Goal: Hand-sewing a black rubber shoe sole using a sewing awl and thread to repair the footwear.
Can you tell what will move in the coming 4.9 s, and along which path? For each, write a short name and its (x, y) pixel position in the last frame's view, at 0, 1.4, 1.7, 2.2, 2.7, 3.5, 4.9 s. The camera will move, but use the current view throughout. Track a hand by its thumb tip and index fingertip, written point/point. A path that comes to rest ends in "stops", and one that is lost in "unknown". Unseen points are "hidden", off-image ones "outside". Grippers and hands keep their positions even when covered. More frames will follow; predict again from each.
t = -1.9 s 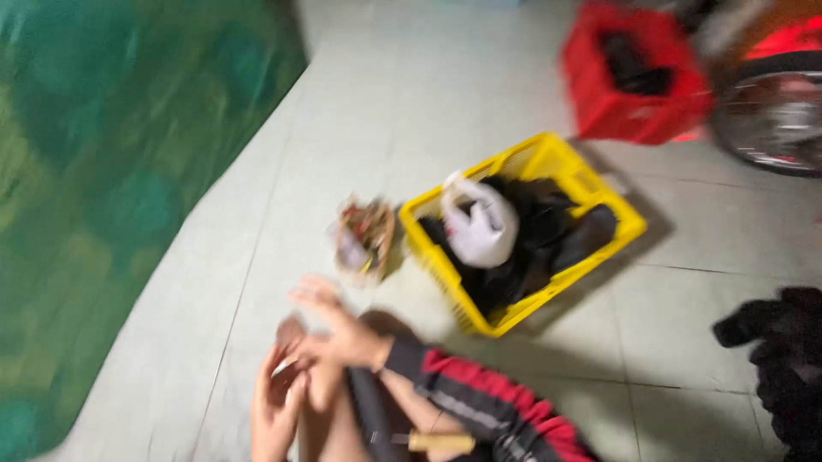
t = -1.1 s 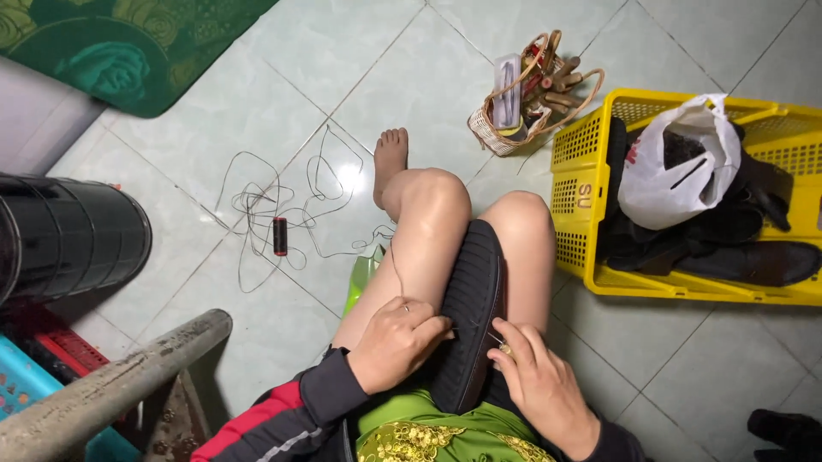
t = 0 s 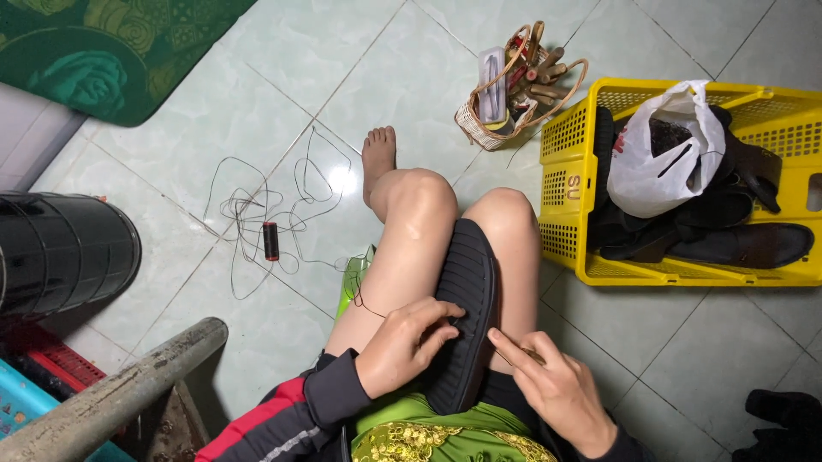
wooden-handled sewing awl: (527, 353) hidden hidden hidden hidden (499, 347) (520, 355)
long black thread: (366, 305) (362, 325) (361, 326) (366, 328) (371, 318) (375, 324) (480, 278)
left hand: (456, 331)/(462, 317) (456, 370)/(455, 373) (453, 335)/(459, 329) (460, 349)/(463, 327) (457, 348)/(465, 320) (483, 359)/(481, 352) (466, 201)/(479, 235)
right hand: (522, 360)/(493, 332) (483, 351)/(485, 329) (483, 350)/(486, 330) (499, 352)/(488, 330) (552, 372)/(519, 341) (509, 362)/(505, 349) (497, 350)/(486, 343)

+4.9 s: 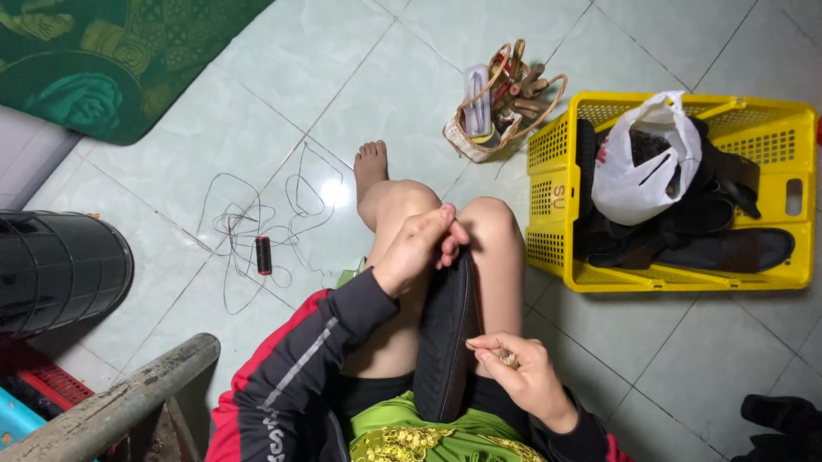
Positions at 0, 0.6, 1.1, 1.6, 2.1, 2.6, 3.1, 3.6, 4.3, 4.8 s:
wooden-handled sewing awl: (506, 357) (489, 348) (486, 347) (482, 346) (479, 344) (480, 344) (481, 343) (482, 343) (496, 348) (506, 351)
long black thread: (465, 282) (382, 275) (382, 275) (382, 275) (357, 296) (365, 299) (362, 312) (365, 313) (362, 306) (464, 297)
left hand: (446, 207)/(460, 240) (457, 365)/(447, 286) (450, 360)/(448, 286) (447, 358)/(450, 285) (433, 334)/(446, 333) (442, 335)/(451, 314) (423, 355)/(445, 329) (458, 360)/(462, 347) (440, 352)/(426, 355) (451, 237)/(470, 268)
right hand: (481, 352)/(471, 345) (485, 356)/(470, 326) (495, 352)/(468, 324) (466, 347)/(469, 324) (466, 350)/(468, 326) (494, 352)/(472, 325) (491, 379)/(468, 349) (490, 356)/(487, 348) (532, 349)/(517, 314) (482, 349)/(472, 338)

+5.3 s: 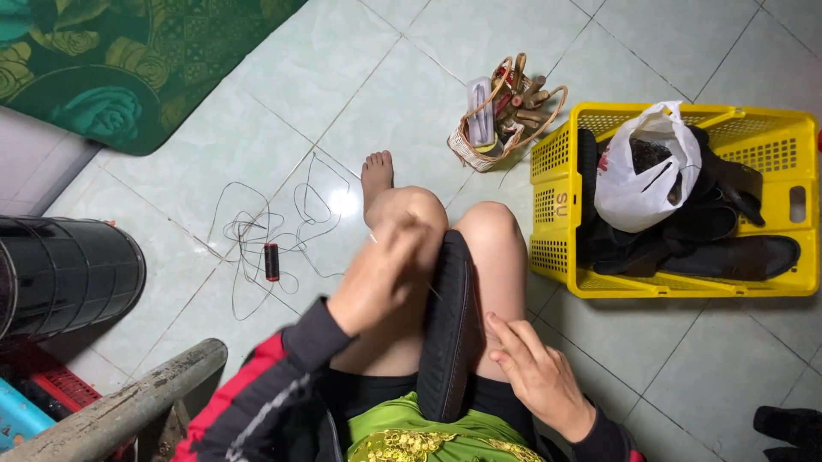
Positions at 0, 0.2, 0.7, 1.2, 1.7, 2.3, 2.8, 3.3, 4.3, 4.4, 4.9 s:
wooden-handled sewing awl: hidden hidden hidden hidden (484, 337) hidden hidden (516, 364) (509, 363) (509, 364) (508, 339)
long black thread: (424, 282) (384, 276) (384, 276) (384, 276) (363, 302) (364, 306) (364, 316) (350, 326) (355, 319) (357, 307) (465, 283)
left hand: (412, 270)/(429, 241) (460, 354)/(455, 274) (454, 354)/(453, 282) (455, 352)/(454, 282) (443, 329)/(452, 329) (450, 322)/(446, 294) (452, 324)/(457, 306) (440, 359)/(444, 329) (439, 323)/(453, 337) (439, 295)/(461, 310) (443, 192)/(446, 229)
right hand: (494, 355)/(486, 321) (491, 350)/(475, 320) (492, 351)/(473, 319) (471, 340)/(473, 319) (477, 342)/(477, 323) (477, 338)/(472, 317) (543, 359)/(514, 322) (502, 366)/(494, 349) (491, 362)/(484, 334) (490, 363)/(480, 348) (484, 338)/(475, 330)

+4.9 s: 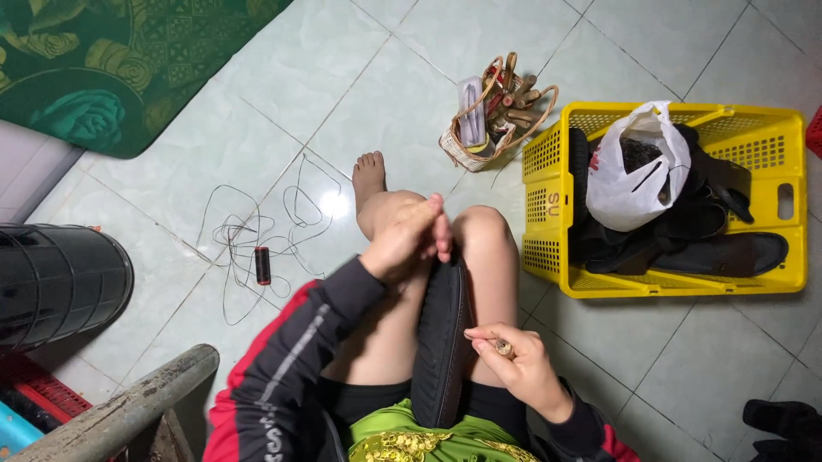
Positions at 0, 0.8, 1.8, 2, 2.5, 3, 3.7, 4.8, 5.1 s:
wooden-handled sewing awl: (501, 345) hidden (485, 343) (483, 344) (479, 345) (481, 344) (484, 343) (510, 352) (504, 342)
long black thread: (457, 289) (365, 294) (365, 294) (360, 306) (353, 317) (355, 316) (359, 332) (462, 298) (455, 279)
left hand: (435, 198)/(437, 235) (439, 345)/(440, 276) (447, 353)/(440, 306) (434, 362)/(420, 358) (439, 330)/(433, 314) (439, 329)/(449, 308) (456, 362)/(464, 344) (436, 229)/(456, 261) (424, 198)/(426, 229)
right hand: (477, 345)/(468, 337) (485, 347)/(467, 318) (478, 351)/(476, 324) (466, 353)/(465, 326) (464, 347)/(464, 326) (540, 363)/(516, 327) (490, 354)/(483, 342) (485, 350)/(473, 339) (483, 340)/(472, 325)

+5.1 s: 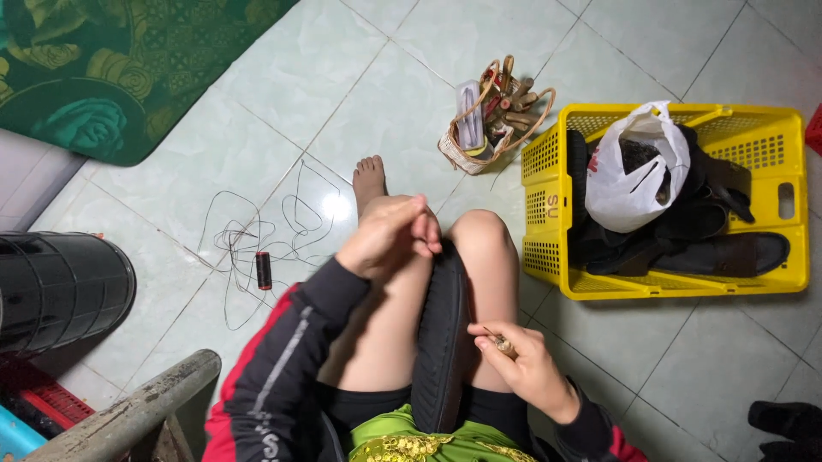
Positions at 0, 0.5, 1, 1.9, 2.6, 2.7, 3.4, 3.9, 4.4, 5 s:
wooden-handled sewing awl: (502, 343) hidden hidden (480, 340) (480, 338) (480, 338) (485, 337) (488, 337) (501, 351) (497, 349)
long black thread: (452, 280) (383, 273) (383, 273) (371, 282) (352, 307) (357, 308) (362, 315) (362, 324) stops
left hand: (422, 200)/(424, 231) (453, 362)/(444, 286) (446, 350)/(447, 287) (432, 348)/(416, 348) (441, 323)/(446, 322) (444, 325)/(443, 314) (426, 346)/(443, 322) (461, 359)/(467, 343) (454, 362)/(460, 343) (454, 362)/(458, 343)
right hand: (482, 341)/(471, 326) (485, 345)/(466, 315) (490, 342)/(466, 314) (466, 347)/(469, 327) (469, 345)/(471, 321) (469, 344)/(472, 320) (517, 364)/(485, 339) (498, 349)/(491, 335) (502, 349)/(494, 342) (489, 353)/(477, 342)

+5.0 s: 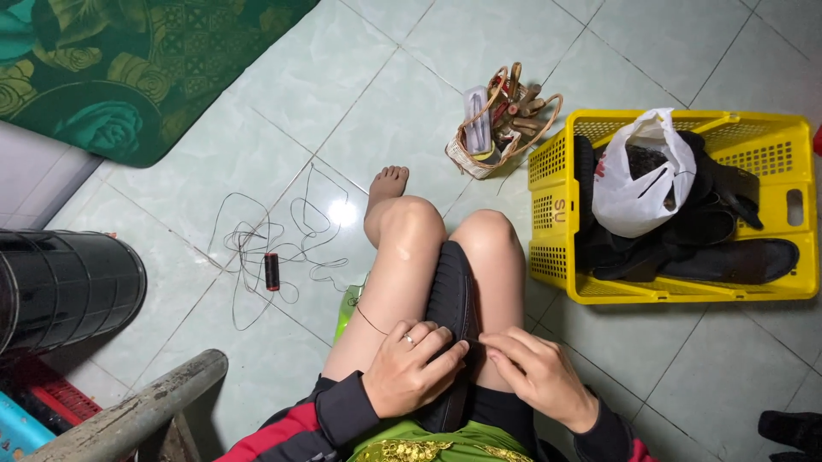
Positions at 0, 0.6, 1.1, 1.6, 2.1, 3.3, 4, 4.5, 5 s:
wooden-handled sewing awl: (503, 348) (500, 346) (599, 345) (515, 354) (511, 329) hidden (484, 329) (491, 333) (499, 337)
long black thread: (369, 321) (369, 323) (367, 320) (362, 310) (476, 249) (386, 265) (362, 309) stops
left hand: (461, 361)/(464, 342) (461, 357)/(471, 344) (457, 354)/(451, 316) (438, 297)/(458, 313) (455, 194)/(460, 218) (467, 350)/(457, 291) (442, 326)/(455, 326) (448, 317)/(456, 301) (424, 342)/(440, 325)
right hand: (495, 352)/(483, 342) (498, 346)/(491, 339) (607, 337)/(593, 305) (489, 355)/(481, 346) (487, 334)/(478, 330) (495, 344)/(476, 312) (479, 336)/(477, 317) (514, 347)/(482, 314) (510, 366)/(484, 336)

